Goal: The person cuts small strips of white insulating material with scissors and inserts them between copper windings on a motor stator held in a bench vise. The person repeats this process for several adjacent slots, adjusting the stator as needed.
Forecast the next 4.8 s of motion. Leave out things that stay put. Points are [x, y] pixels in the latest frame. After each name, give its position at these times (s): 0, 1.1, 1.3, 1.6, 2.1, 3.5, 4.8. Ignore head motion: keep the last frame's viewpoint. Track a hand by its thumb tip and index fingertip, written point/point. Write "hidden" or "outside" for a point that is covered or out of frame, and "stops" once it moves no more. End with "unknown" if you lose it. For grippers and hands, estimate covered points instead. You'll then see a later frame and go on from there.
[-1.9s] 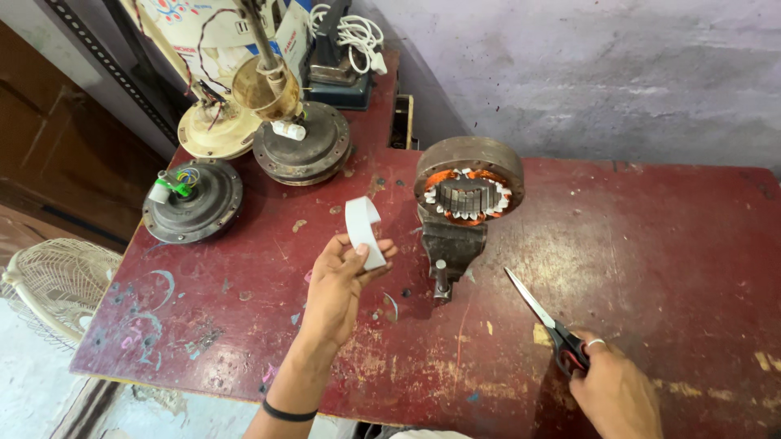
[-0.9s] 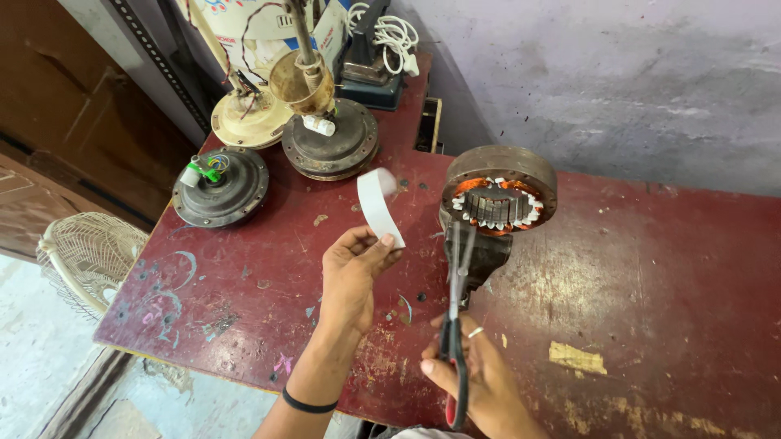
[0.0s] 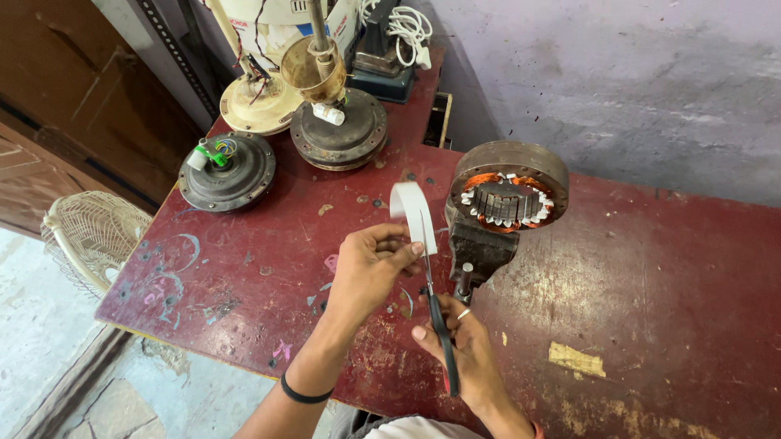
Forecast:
left hand: [420, 246]/[420, 237] [418, 244]/[419, 249] [416, 245]/[420, 250] [412, 243]/[416, 250] [410, 240]/[414, 247] [412, 244]/[415, 250] [406, 230]/[409, 236]
right hand: [415, 334]/[423, 308] [416, 321]/[423, 304] [416, 318]/[423, 301] [414, 318]/[420, 302] [414, 319]/[420, 306] [415, 325]/[421, 316] [413, 327]/[419, 318]

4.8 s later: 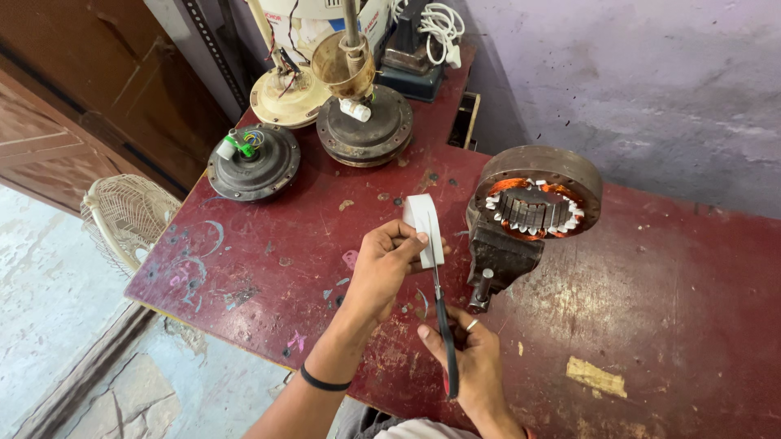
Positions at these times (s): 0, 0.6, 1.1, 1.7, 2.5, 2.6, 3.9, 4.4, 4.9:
scissors with black and red handles: [439, 300] [440, 303] [439, 303] [481, 327] [447, 308] [448, 305] [453, 292] [449, 292] [469, 321]
long curled white insulation strip: [423, 222] [426, 221] [424, 222] [394, 214] [417, 209] [423, 218] [441, 220] [437, 219] [397, 203]
left hand: [423, 234]/[426, 239] [424, 236]/[424, 241] [422, 237]/[421, 243] [389, 214]/[389, 219] [417, 229]/[406, 207] [421, 231]/[412, 209] [440, 249]/[438, 240] [437, 249]/[435, 239] [390, 214]/[394, 212]
right hand: [424, 332]/[431, 322] [424, 333]/[429, 320] [422, 334]/[428, 320] [473, 368]/[475, 348] [435, 345]/[439, 325] [437, 341]/[440, 322] [435, 324]/[441, 314] [431, 322]/[437, 313] [460, 362]/[461, 335]

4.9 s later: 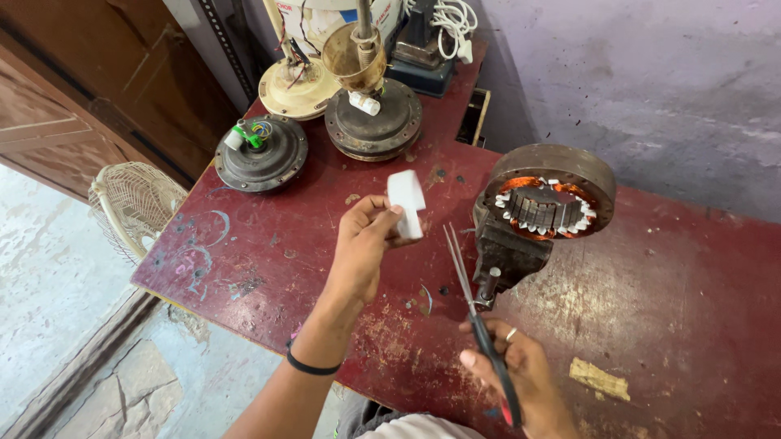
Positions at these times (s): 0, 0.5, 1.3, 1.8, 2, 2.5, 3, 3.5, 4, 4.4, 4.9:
scissors with black and red handles: [475, 317] [464, 297] [463, 291] [460, 287] [460, 288] [456, 288] [455, 290] [455, 293] [539, 326] [635, 330] [599, 328]
long curled white insulation strip: [406, 198] [454, 240] [462, 227] [458, 230] [458, 229] [454, 230] [452, 227] [443, 231] [448, 236] stops
small creased white insulation piece: hidden hidden hidden hidden hidden hidden hidden hidden [411, 229] [422, 249] [432, 258]
small flat white insulation piece: hidden hidden hidden hidden hidden hidden hidden hidden [419, 242] [426, 263] [431, 283]
left hand: [398, 207]/[403, 206] [433, 230]/[432, 217] [441, 241]/[443, 235] [440, 241]/[441, 234] [440, 241]/[441, 235] [437, 241]/[437, 236] [434, 239]/[435, 236] [431, 243]/[434, 237] [414, 229]/[426, 227] [423, 249]/[426, 250] [430, 257]/[432, 251]
right hand: [465, 358]/[466, 331] [455, 338]/[455, 316] [452, 330]/[452, 309] [449, 328]/[450, 307] [446, 326]/[449, 306] [445, 325]/[446, 311] [443, 322]/[446, 311] [442, 324]/[446, 317] [507, 339]/[529, 309] [617, 351]/[654, 350] [592, 354]/[606, 344]

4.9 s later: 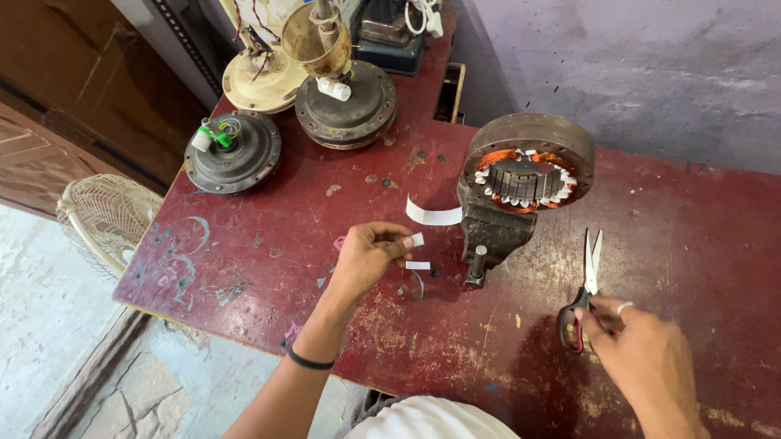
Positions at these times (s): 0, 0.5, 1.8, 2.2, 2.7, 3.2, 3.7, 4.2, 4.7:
scissors with black and red handles: [587, 293] [605, 299] stops
small creased white insulation piece: [416, 240] [474, 279] [488, 283] [490, 285] [514, 251] [519, 245] [517, 252] [506, 264] [500, 257]
left hand: [414, 239]/[416, 233] [474, 285]/[479, 261] [473, 291]/[486, 279] [492, 300]/[493, 283] [495, 251]/[508, 261] [509, 266]/[516, 232] [507, 275]/[515, 260] [500, 283]/[503, 279] [503, 264]/[503, 269]
right hand: [582, 319]/[595, 308] [495, 303]/[480, 270] [518, 300]/[500, 275] [522, 293]/[505, 282] [513, 265]/[518, 234] [520, 253]/[519, 235] [514, 263]/[513, 245] [505, 272]/[505, 258] [505, 258]/[503, 244]

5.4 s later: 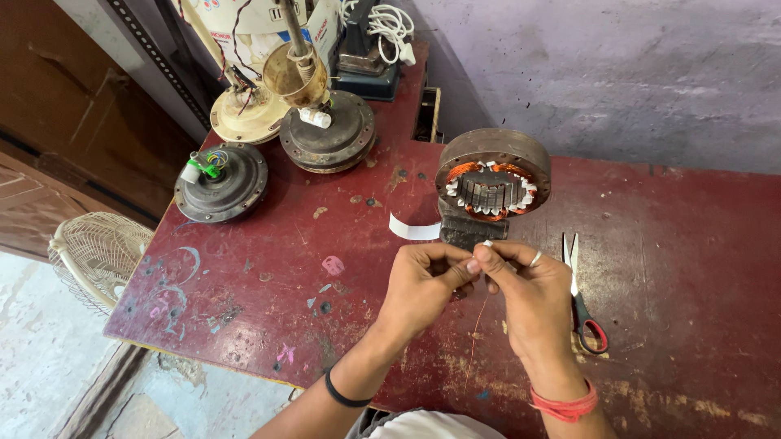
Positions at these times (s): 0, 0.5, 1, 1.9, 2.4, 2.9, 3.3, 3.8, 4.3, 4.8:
small creased white insulation piece: [484, 248] [493, 268] [476, 254] [487, 257] [479, 255] [469, 231] [461, 230] [476, 236] [488, 267] [477, 249]
left hand: [478, 262]/[481, 262] [492, 273]/[494, 285] [467, 259]/[472, 268] [481, 269]/[483, 285] [463, 268]/[471, 282] [458, 253]/[463, 244] [460, 247]/[466, 246] [471, 258]/[468, 265] [488, 271]/[475, 276] [473, 270]/[460, 280]
right hand: [481, 257]/[481, 249] [506, 253]/[490, 266] [490, 249]/[475, 253] [494, 248]/[483, 261] [496, 244]/[488, 256] [483, 258]/[470, 255] [485, 255]/[487, 235] [481, 248]/[474, 237] [502, 248]/[483, 254] [485, 256]/[472, 255]

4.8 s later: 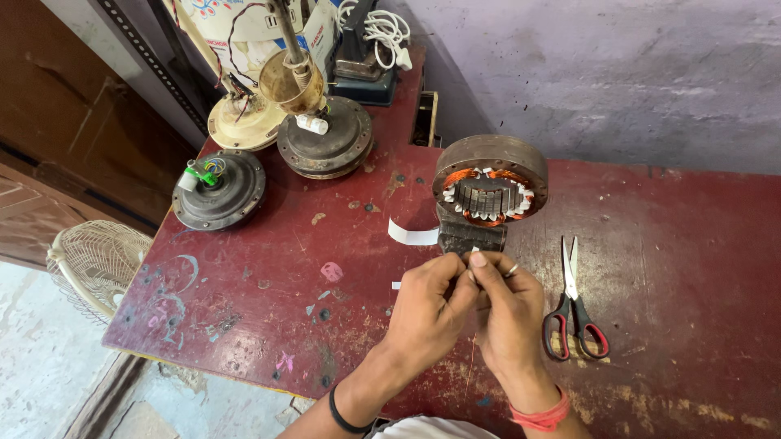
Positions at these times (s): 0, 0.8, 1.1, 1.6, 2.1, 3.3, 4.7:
small creased white insulation piece: [473, 256] [393, 249] [382, 261] [389, 289] stops
thin copper wire: [473, 336] [473, 336] [481, 315] [476, 331] [485, 323] [503, 199] [497, 227]
left hand: [471, 276]/[457, 286] [397, 266]/[395, 278] [381, 277]/[375, 274] [382, 281]/[373, 275] [480, 299]/[499, 269] [433, 137]/[456, 159] [426, 195]/[451, 182]
right hand: [483, 261]/[470, 260] [516, 235]/[521, 240] [500, 233]/[510, 228] [501, 256]/[506, 256] [477, 351]/[475, 351] [505, 198]/[511, 204] [495, 250]/[491, 253]

